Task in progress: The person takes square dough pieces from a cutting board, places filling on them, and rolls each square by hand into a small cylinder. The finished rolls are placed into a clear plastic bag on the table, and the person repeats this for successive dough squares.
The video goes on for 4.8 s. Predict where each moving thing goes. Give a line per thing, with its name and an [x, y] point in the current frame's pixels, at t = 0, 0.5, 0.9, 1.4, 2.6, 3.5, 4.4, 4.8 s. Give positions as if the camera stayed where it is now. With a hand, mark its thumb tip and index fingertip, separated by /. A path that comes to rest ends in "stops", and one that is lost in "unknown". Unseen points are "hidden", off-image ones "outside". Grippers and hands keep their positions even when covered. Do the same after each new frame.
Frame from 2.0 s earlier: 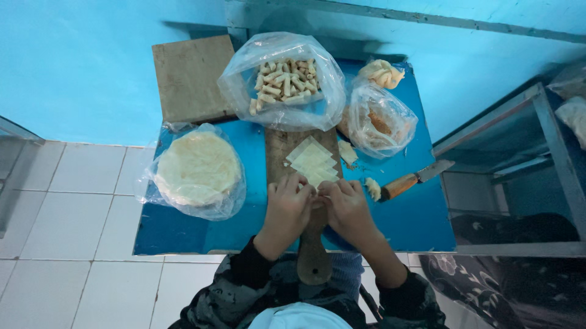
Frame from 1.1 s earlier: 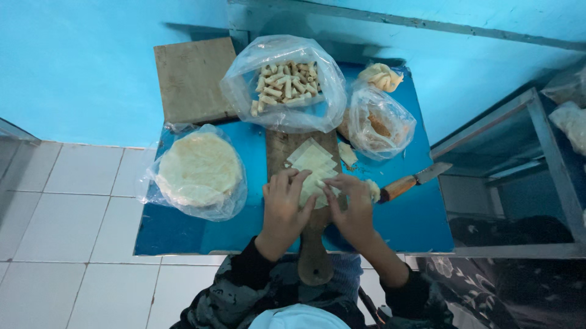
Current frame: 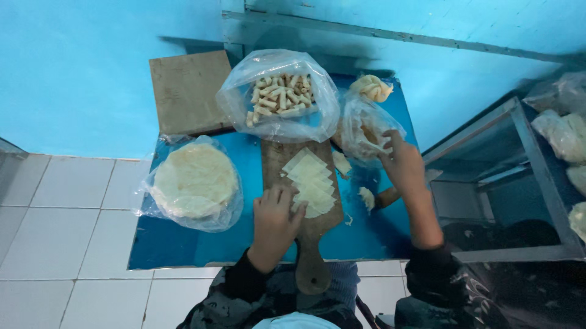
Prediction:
white plastic spoon: [374, 145] [374, 136] [373, 140] [381, 135] [332, 196] [396, 173] stops
left hand: [304, 206]/[296, 193] [306, 208]/[296, 198] [298, 209]/[289, 194] [296, 209]/[289, 204] [300, 204]/[298, 189] [312, 212]/[309, 208] [311, 209]/[313, 201] [313, 212]/[312, 206]
right hand: [380, 155]/[385, 135] [385, 138]/[388, 121] [383, 136]/[387, 122] [410, 133]/[417, 121] [359, 205]/[360, 203] [339, 201]/[345, 186] [321, 208]/[326, 187] [330, 216]/[323, 195]

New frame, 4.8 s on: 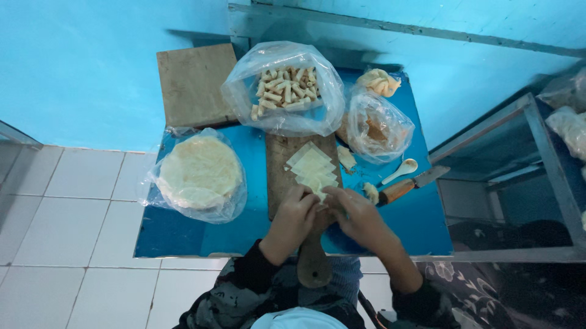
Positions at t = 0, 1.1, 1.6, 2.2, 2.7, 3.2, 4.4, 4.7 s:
thin dough square: [320, 196] [317, 190] [316, 194] [313, 192] [314, 190] [315, 190] [323, 184] [310, 119]
left hand: [316, 207]/[315, 201] [309, 196]/[313, 193] [311, 197]/[313, 195] [310, 195]/[310, 190] [309, 195]/[308, 190] [308, 192]/[309, 188] [298, 173]/[282, 147] [284, 165]/[272, 148]
right hand: [334, 212]/[327, 190] [324, 196]/[320, 176] [325, 204]/[325, 193] [324, 197]/[323, 184] [324, 195]/[321, 184] [321, 190]/[321, 183] [318, 197]/[313, 175] [336, 140]/[346, 107]

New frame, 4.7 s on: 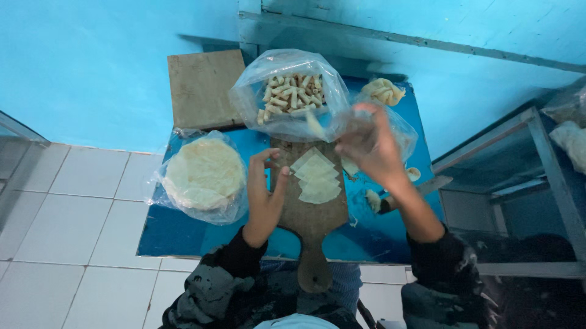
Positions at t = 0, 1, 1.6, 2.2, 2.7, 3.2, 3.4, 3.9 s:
white plastic spoon: [412, 175] [409, 161] [395, 136] [396, 136] [338, 179] [332, 183] [400, 142] hidden
left hand: [287, 169]/[277, 152] [301, 179]/[293, 162] [306, 188]/[299, 175] [305, 207]/[292, 193] [300, 196]/[299, 194] [308, 194]/[303, 188] [315, 192]/[313, 187] [316, 201]/[314, 198]
right hand: [340, 147]/[351, 115] [404, 168]/[409, 146] [393, 129]/[411, 115] [412, 126]/[436, 117] [349, 173]/[366, 155] [346, 190]/[354, 182] [409, 143]/[434, 136] [352, 178]/[361, 161]

